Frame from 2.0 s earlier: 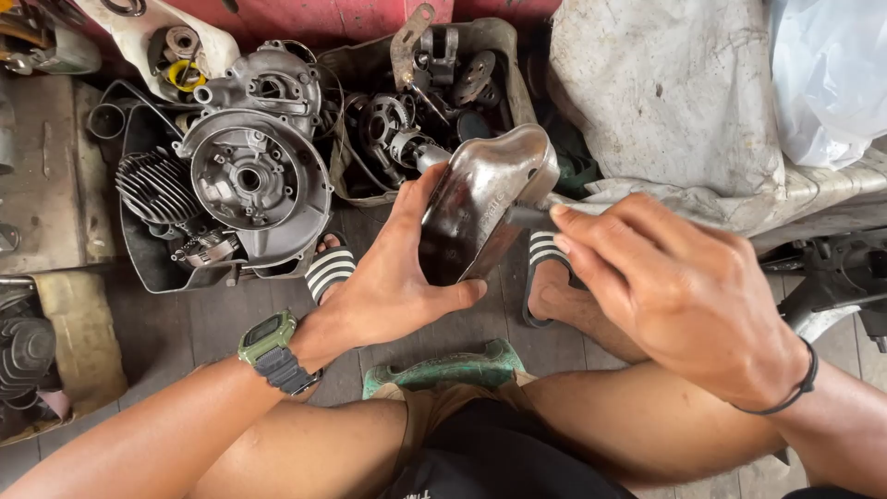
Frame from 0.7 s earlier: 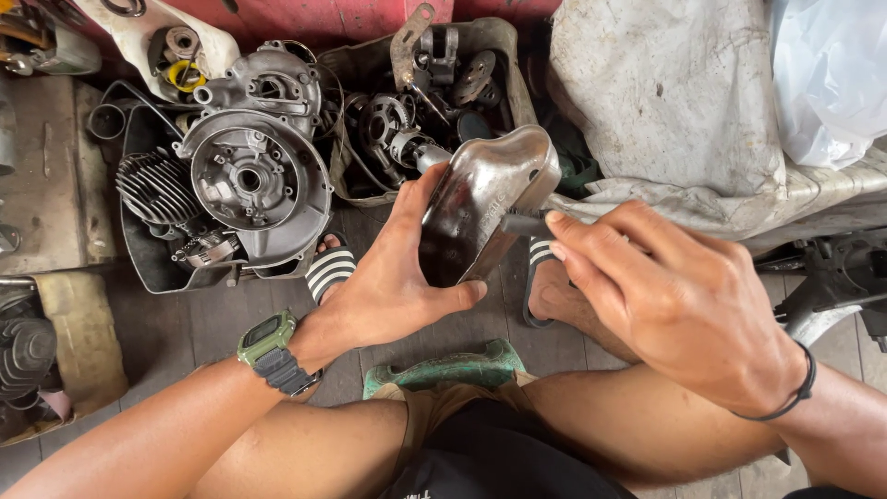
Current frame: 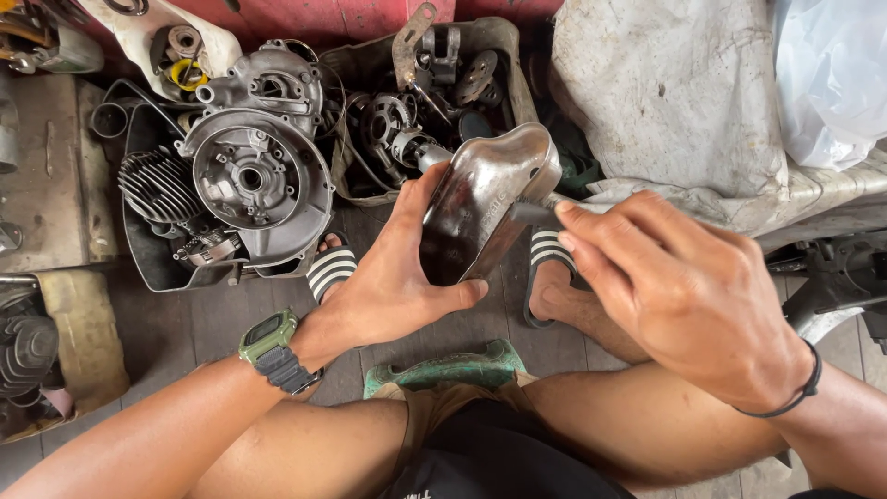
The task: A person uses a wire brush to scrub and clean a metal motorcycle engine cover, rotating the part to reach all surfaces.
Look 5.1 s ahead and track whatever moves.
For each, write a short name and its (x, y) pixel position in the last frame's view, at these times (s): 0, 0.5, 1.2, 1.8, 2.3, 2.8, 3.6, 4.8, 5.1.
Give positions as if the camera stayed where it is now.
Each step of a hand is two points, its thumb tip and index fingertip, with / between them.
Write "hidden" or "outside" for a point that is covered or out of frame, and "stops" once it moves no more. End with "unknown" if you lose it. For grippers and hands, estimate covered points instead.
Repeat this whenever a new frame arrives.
small dark wire brush: (542, 215) (542, 213) (532, 226) (530, 225) (524, 232) (518, 240) (524, 233) (510, 253) (504, 263)
right hand: (575, 236)/(568, 217) (577, 232)/(569, 212) (555, 250)/(564, 230) (559, 246)/(559, 224) (551, 261)/(552, 232) (548, 262)/(540, 234) (551, 256)/(554, 236) (542, 276)/(528, 241) (537, 290)/(522, 256)

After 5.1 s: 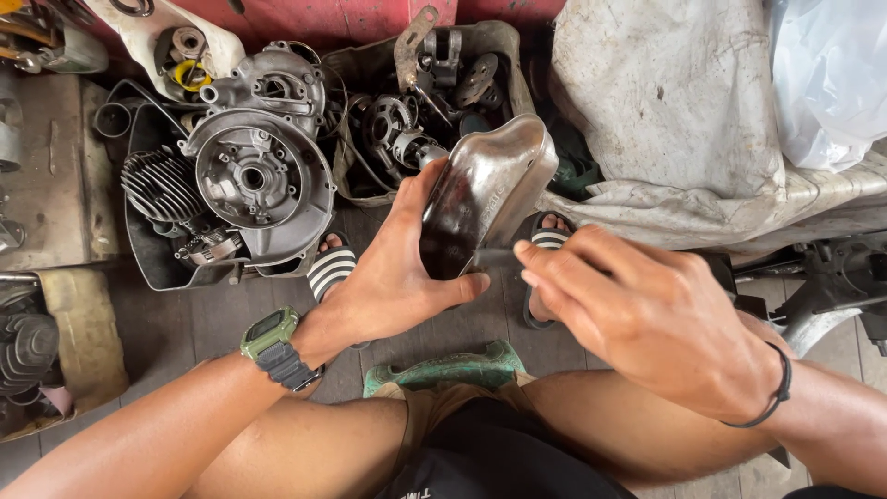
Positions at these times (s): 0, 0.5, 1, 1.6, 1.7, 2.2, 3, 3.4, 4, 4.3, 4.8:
small dark wire brush: (504, 258) (507, 251) (516, 236) (522, 230) (511, 248) (533, 219) (545, 206) (526, 227) (525, 228) (528, 226) (539, 213)
right hand: (537, 285)/(522, 251) (538, 276)/(525, 244) (548, 260)/(537, 232) (550, 253)/(550, 233) (546, 270)/(533, 242) (556, 245)/(560, 223) (577, 228)/(568, 203) (558, 250)/(548, 223) (555, 251)/(550, 225) (559, 247)/(554, 220) (565, 241)/(562, 212)

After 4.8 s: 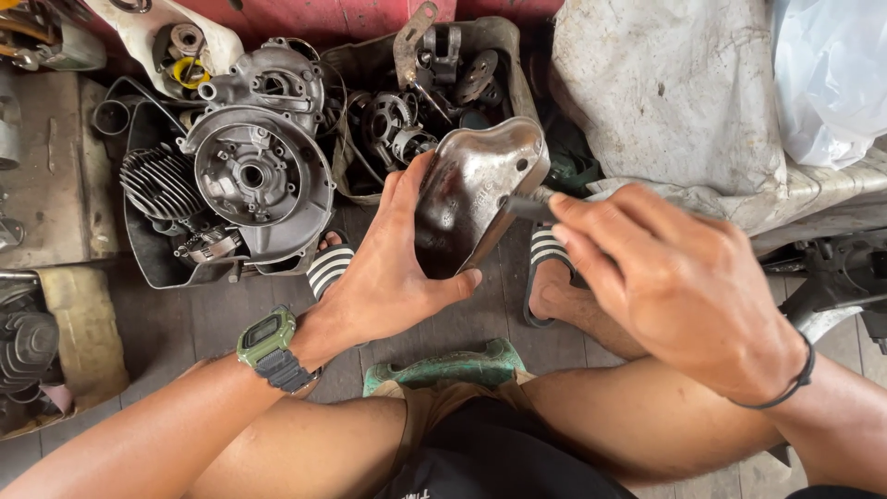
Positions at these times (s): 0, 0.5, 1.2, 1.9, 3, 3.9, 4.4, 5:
small dark wire brush: (536, 209) (531, 216) (532, 217) (521, 229) (522, 231) (528, 226) (535, 216) (536, 217)
right hand: (562, 237)/(560, 208) (557, 244)/(559, 219) (556, 248)/(561, 220) (550, 251)/(545, 228) (551, 256)/(547, 230) (557, 248)/(554, 222) (570, 235)/(564, 213) (567, 237)/(565, 213)

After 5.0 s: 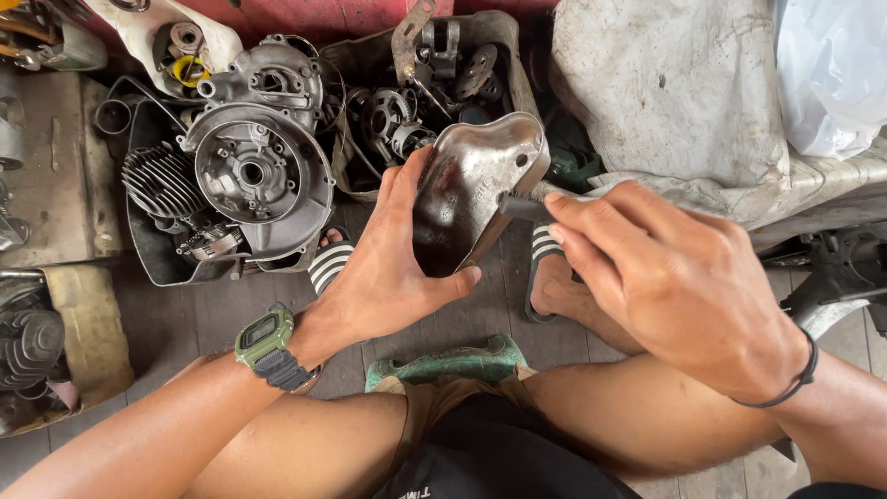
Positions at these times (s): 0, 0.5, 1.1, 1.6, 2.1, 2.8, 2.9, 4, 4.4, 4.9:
small dark wire brush: (532, 209) (523, 219) (522, 224) (516, 230) (526, 221) (517, 234) (527, 219) (522, 229) (528, 221) (518, 234)
right hand: (564, 230)/(561, 205) (550, 246)/(549, 223) (552, 249)/(544, 225) (550, 254)/(537, 226) (558, 242)/(554, 221) (552, 252)/(539, 227) (556, 240)/(555, 220) (552, 249)/(546, 224) (557, 243)/(553, 222) (546, 257)/(540, 230)

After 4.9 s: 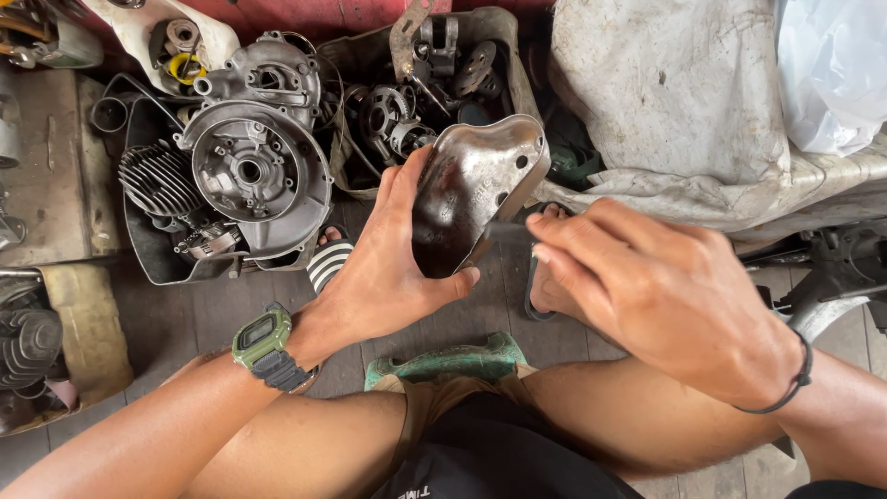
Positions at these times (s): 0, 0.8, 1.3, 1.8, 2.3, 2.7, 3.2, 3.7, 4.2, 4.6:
small dark wire brush: (517, 233) (513, 239) (519, 231) (525, 222) (515, 235) (516, 234) (528, 217) (537, 206) (531, 209) (524, 217)
right hand: (545, 255)/(538, 228) (546, 259)/(534, 230) (546, 256)/(539, 225) (555, 243)/(551, 222) (542, 256)/(535, 229) (547, 254)/(536, 229) (551, 245)/(555, 219) (572, 225)/(566, 203) (554, 239)/(556, 211) (548, 250)/(552, 220)

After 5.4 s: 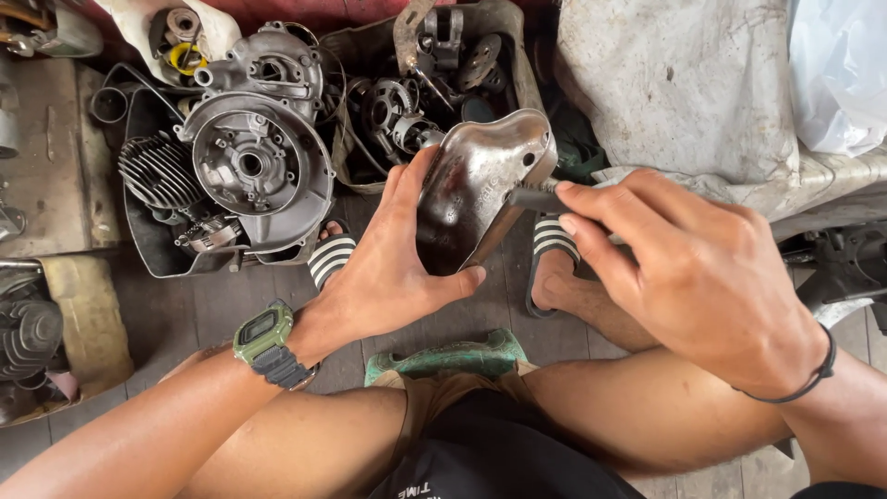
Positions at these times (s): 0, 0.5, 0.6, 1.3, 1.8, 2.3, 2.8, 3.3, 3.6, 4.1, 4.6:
shiny metal engine cover: (481, 186) (481, 185) (483, 188) (483, 190) (484, 188) (484, 188) (483, 189) (484, 185) (489, 204) (504, 232) (497, 220)
small dark wire brush: (542, 201) (522, 224) (534, 209) (522, 224) (539, 201) (527, 214) (522, 222) (540, 201) (541, 200) (543, 252) (531, 223)
left hand: (483, 274)/(431, 144) (484, 274)/(437, 148) (485, 276)/(436, 149) (485, 276)/(451, 157) (485, 277)/(446, 154) (486, 276)/(447, 154) (486, 276)/(445, 154) (487, 275)/(446, 152) (489, 285)/(452, 164) (501, 304)/(484, 180) (505, 375)/(513, 368)
right hand: (573, 220)/(571, 199) (546, 256)/(548, 224) (561, 233)/(556, 209) (555, 243)/(547, 219) (565, 225)/(565, 199) (552, 242)/(555, 219) (548, 247)/(548, 221) (566, 218)/(563, 196) (568, 218)/(557, 188) (557, 268)/(537, 231) (546, 252)/(556, 210)

